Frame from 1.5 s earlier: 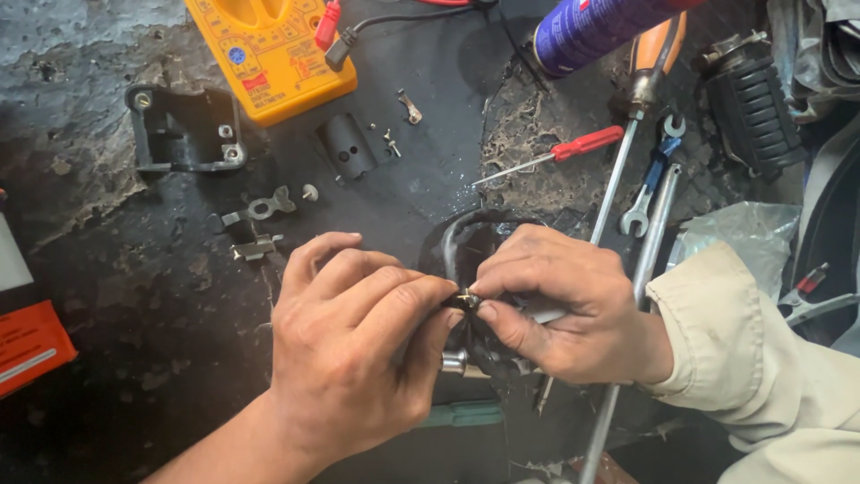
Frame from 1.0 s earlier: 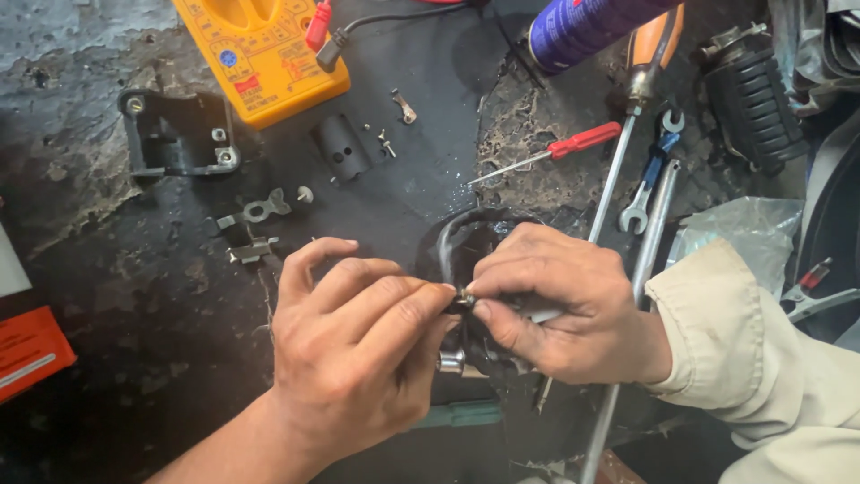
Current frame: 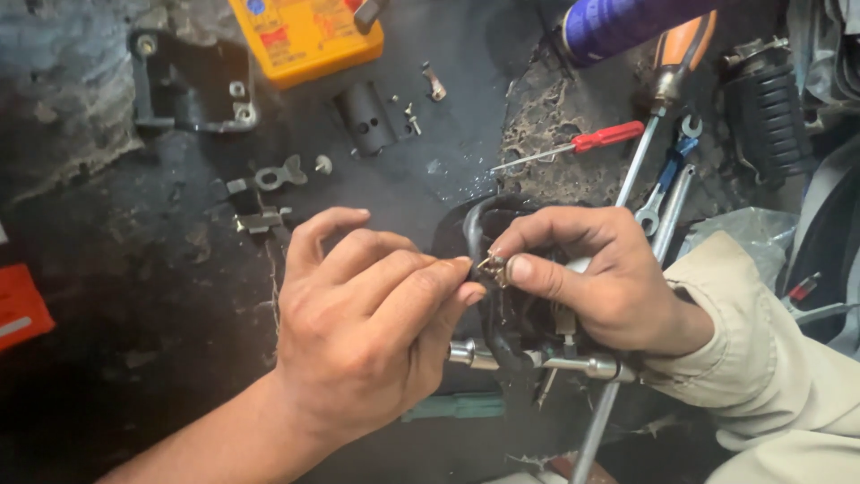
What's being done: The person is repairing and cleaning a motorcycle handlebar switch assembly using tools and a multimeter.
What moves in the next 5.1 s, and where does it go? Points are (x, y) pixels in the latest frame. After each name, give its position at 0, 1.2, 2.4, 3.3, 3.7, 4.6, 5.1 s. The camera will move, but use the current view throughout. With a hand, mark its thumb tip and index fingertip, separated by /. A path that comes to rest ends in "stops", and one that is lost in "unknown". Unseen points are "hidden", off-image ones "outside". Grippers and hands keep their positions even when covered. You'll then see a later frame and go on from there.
small black switch with wiring harness: (484, 272) (499, 281) (503, 269) (493, 257) stops
left hand: (475, 287)/(460, 270) (485, 327)/(475, 312) (489, 347)/(482, 335) (493, 404)/(458, 343) unknown
right hand: (516, 269)/(500, 258) (558, 319)/(583, 227) (684, 418)/(761, 407) (608, 432)/(652, 373) outside unknown

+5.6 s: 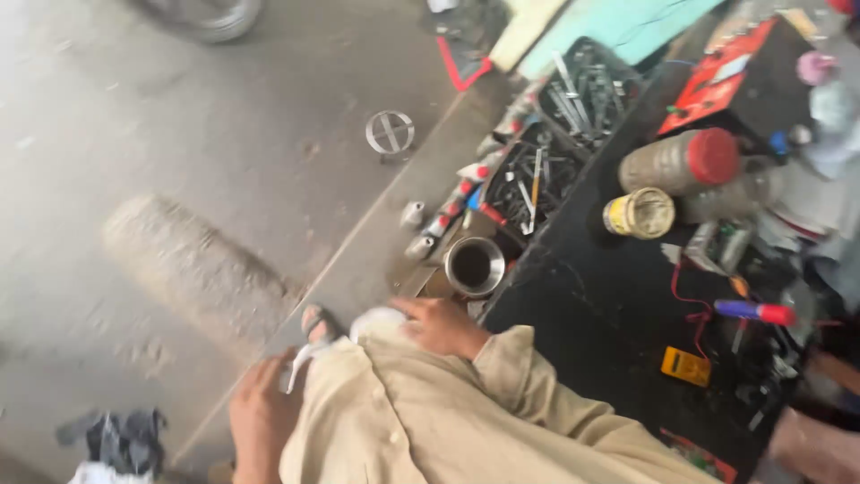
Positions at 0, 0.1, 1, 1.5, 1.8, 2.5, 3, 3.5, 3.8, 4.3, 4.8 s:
thin steel cable: hidden hidden hidden outside outside outside outside (334, 9) outside outside (341, 79)
left hand: (309, 353)/(297, 343) (283, 273)/(272, 260) outside (365, 10)/(364, 7) outside outside (354, 11)/(355, 16) (349, 10)/(353, 15) (352, 9)/(357, 14) outside (391, 31)/(392, 40)
right hand: (405, 314)/(397, 287) (386, 276)/(381, 250) outside (432, 16)/(443, 11) outside (352, 3)/(353, 2) outside (382, 47)/(382, 49) (389, 1)/(391, 4) outside (327, 177)/(334, 181)

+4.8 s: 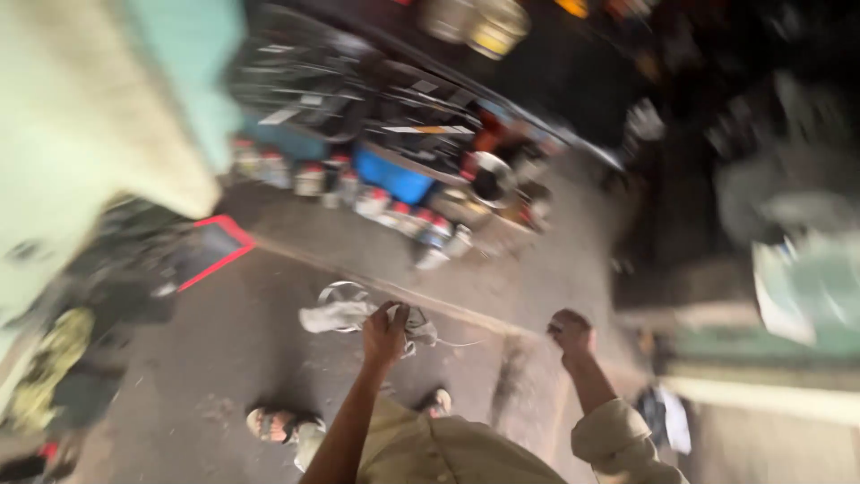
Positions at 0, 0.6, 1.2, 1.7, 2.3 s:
white rag: (360, 319) (667, 305) (790, 94) outside outside
thin steel cable: (464, 343) (711, 260) hidden hidden outside
left hand: (404, 307)/(403, 306) (653, 298)/(648, 284) (756, 89)/(764, 109) outside outside
right hand: (564, 316)/(556, 310) (755, 237)/(731, 235) (802, 93)/(801, 84) outside outside

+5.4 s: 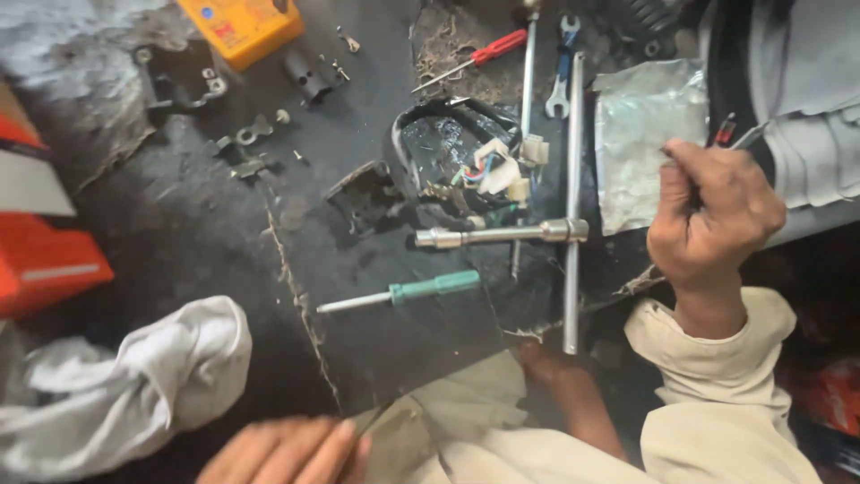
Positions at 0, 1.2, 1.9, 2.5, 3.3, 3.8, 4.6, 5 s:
small black switch with wiring harness: (464, 168) (495, 148) (485, 145) (490, 156) (479, 156) (476, 151) stops
black switch housing half: (365, 199) (374, 167) (364, 171) (366, 174) (359, 175) stops
thin steel cable: (666, 151) (525, 141) (496, 143) (513, 179) (500, 165) (501, 156) (513, 133) (497, 164)
left hand: (354, 436)/(341, 422) (500, 176)/(504, 157) (490, 162)/(481, 168) (496, 181)/(487, 170) (489, 177)/(481, 170) (486, 171)/(478, 168) (486, 178)/(473, 172) (484, 176)/(466, 179)
right hand: (671, 154)/(676, 143) (545, 150)/(544, 123) (523, 161)/(509, 129) (540, 185)/(529, 172) (518, 168)/(513, 160) (517, 158)/(513, 146) (529, 139)/(523, 133) (515, 166)/(506, 158)

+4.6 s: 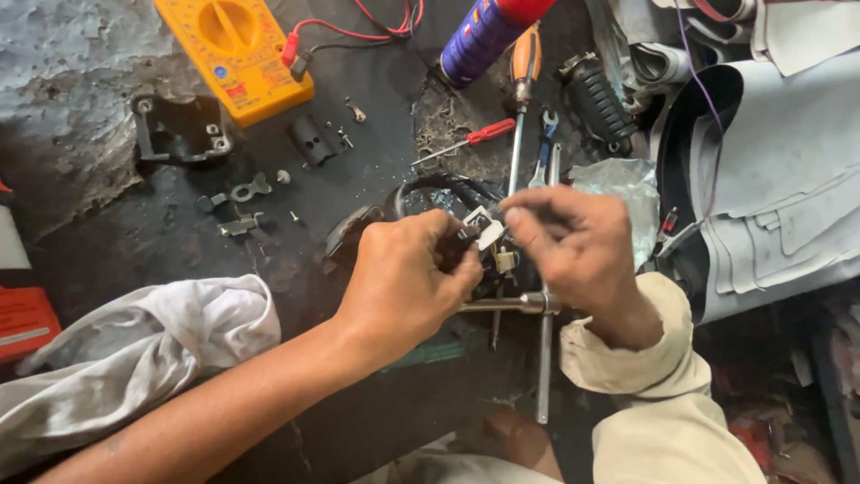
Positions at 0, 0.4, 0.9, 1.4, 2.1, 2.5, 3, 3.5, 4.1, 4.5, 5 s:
thin steel cable: (500, 210) (485, 237) (485, 224) (499, 210) (487, 236) (489, 217) (481, 239) (511, 185) (480, 237) (491, 237) (475, 230)
left hand: (477, 252)/(464, 244) (475, 250)/(455, 250) (476, 244)/(460, 232) (475, 245)/(460, 240) (473, 245)/(459, 237) (472, 242)/(458, 234) (470, 245)/(452, 239) (472, 255)/(460, 246) (465, 245)/(448, 246) (455, 245)/(442, 236) (462, 244)/(445, 239)
right hand: (514, 217)/(509, 210) (502, 242)/(494, 233) (499, 228)/(495, 218) (513, 216)/(508, 205) (500, 242)/(496, 230) (503, 223)/(499, 209) (497, 246)/(493, 232) (523, 189)/(521, 176) (493, 243)/(489, 230) (510, 241)/(505, 230) (487, 234)/(485, 226)

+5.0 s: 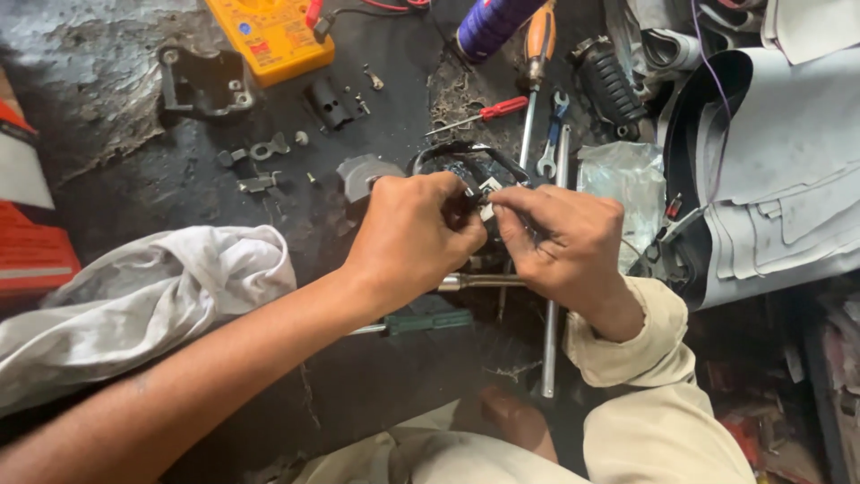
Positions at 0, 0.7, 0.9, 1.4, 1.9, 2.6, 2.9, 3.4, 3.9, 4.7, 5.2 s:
small black switch with wiring harness: (474, 194) (470, 195) (471, 202) (473, 205) (476, 207) (480, 212) stops
black switch housing half: (368, 181) (369, 178) (357, 160) stops
thin steel cable: (489, 200) (495, 199) (518, 191) (486, 216) (484, 220) (548, 158) (531, 200) (502, 224) (492, 226) (497, 217) (515, 186)
left hand: (475, 214)/(458, 210) (469, 215)/(452, 210) (470, 222)/(450, 217) (476, 225)/(464, 214) (475, 231)/(462, 219) (481, 233)/(474, 220) (488, 235)/(485, 234) (484, 239)/(462, 233) (480, 236)/(457, 233) (480, 232)/(454, 232) (483, 233)/(461, 230)
right hand: (501, 205)/(499, 196) (502, 206)/(503, 195) (536, 197)/(529, 186) (501, 221)/(495, 209) (500, 227)/(493, 215) (561, 163)/(561, 155) (538, 206)/(545, 190) (512, 228)/(512, 219) (506, 232)/(504, 226) (503, 222)/(503, 221) (522, 189)/(525, 193)

